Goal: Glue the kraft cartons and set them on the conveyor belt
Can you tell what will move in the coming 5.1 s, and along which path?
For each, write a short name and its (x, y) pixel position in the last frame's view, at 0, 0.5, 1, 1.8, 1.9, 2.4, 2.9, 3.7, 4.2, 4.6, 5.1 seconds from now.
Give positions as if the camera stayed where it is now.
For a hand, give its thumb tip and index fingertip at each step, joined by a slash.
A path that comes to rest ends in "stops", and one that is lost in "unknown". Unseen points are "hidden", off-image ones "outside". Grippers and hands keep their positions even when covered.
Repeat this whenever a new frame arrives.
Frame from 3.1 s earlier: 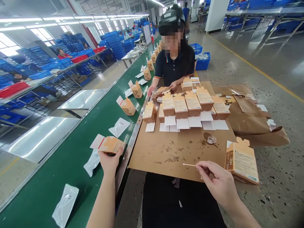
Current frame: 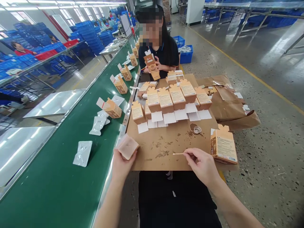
cotton glue swab: (179, 154) (179, 152) (195, 144) (200, 128) (178, 143) (165, 151) (177, 154) (179, 153) (189, 154) (196, 148) (198, 129)
kraft carton: (127, 147) (115, 94) stops
kraft carton: (138, 112) (138, 112) (139, 120) (143, 138) (142, 138) (144, 143) (149, 148) (90, 143) (113, 110) stops
kraft carton: hidden hidden hidden (137, 109) (137, 109) (137, 109) (137, 109) (137, 109) (137, 109) (134, 122) (127, 146)
left hand: (135, 151)/(123, 148) (106, 151)/(78, 156) unknown
right hand: (185, 152)/(183, 158) (187, 152)/(186, 157) (204, 142)/(201, 147) (201, 130)/(199, 134) (185, 141)/(183, 145) (169, 149)/(167, 155) (184, 152)/(183, 158) (188, 152)/(186, 157) (199, 154)/(197, 159) (207, 149)/(205, 154) (201, 125)/(201, 131)

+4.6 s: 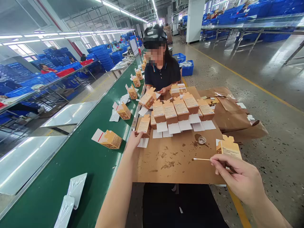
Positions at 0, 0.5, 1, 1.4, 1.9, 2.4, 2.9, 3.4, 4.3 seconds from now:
cotton glue swab: (201, 159) (203, 139) (189, 154) (168, 161) (183, 160) (191, 163) (199, 162) (208, 162) (202, 139)
kraft carton: (141, 133) (136, 155) (153, 146) (154, 147) (158, 153) (113, 156) (129, 108) stops
kraft carton: hidden hidden hidden hidden hidden (145, 114) (145, 114) (142, 130) (136, 161)
right hand: (213, 160)/(211, 165) (206, 136)/(206, 142) (196, 152)/(193, 155) (170, 160)/(168, 165) (189, 158)/(188, 165) (200, 162)/(198, 168) (207, 161)/(206, 166) (220, 164)/(217, 169) (205, 138)/(206, 144)

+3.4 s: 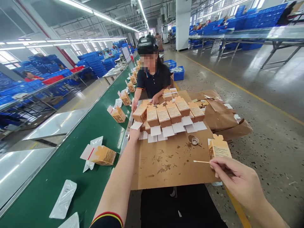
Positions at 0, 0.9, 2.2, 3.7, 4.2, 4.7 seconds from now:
cotton glue swab: (201, 161) (196, 140) (174, 166) (198, 156) (199, 139) (189, 145)
kraft carton: (136, 134) (132, 165) (121, 165) (100, 160) stops
kraft carton: (140, 112) (140, 112) (140, 112) (132, 144) (123, 162) (144, 154)
left hand: (143, 123)/(140, 122) (131, 175)/(130, 164) (129, 173)/(116, 169) (134, 143)/(132, 145) (124, 166)/(120, 153) (152, 157)/(145, 152)
right hand: (212, 162)/(210, 167) (198, 138)/(199, 144) (180, 163)/(179, 169) (207, 157)/(206, 160) (204, 136)/(204, 141) (194, 143)/(192, 146)

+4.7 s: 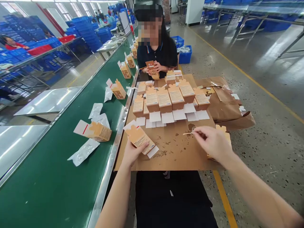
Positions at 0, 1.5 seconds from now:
cotton glue swab: (188, 134) (171, 153)
kraft carton: (140, 139) (80, 164)
left hand: (148, 143)/(141, 137) (97, 160)/(70, 172)
right hand: (193, 132)/(190, 135) (180, 152)/(179, 158)

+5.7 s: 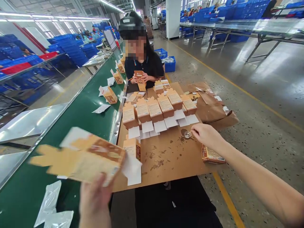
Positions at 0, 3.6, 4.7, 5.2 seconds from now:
cotton glue swab: (190, 132) (190, 133) (162, 163) (174, 169)
kraft carton: (132, 149) (134, 154) (140, 154) (142, 160)
right hand: (192, 130)/(192, 135) (192, 130)/(193, 135) (167, 161)/(166, 167) (184, 168)/(182, 175)

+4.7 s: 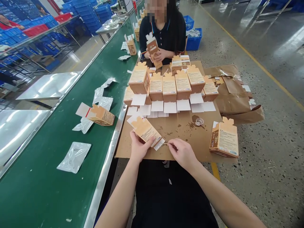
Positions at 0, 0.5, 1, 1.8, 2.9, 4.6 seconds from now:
cotton glue swab: (165, 144) (178, 151) (172, 152) (201, 146) (202, 121) (178, 152)
kraft carton: (146, 131) (148, 137) (88, 139) (105, 84) stops
kraft carton: (139, 79) (139, 79) (139, 79) (142, 80) (147, 135) (83, 144)
left hand: (155, 137)/(140, 131) (155, 143)/(142, 136) (104, 140)/(84, 142) (140, 81)/(138, 90) (150, 145)/(145, 136) (101, 149)/(74, 153)
right hand: (171, 143)/(169, 148) (189, 152)/(185, 158) (182, 151)/(179, 158) (217, 148)/(212, 152) (205, 120)/(204, 126) (190, 153)/(187, 160)

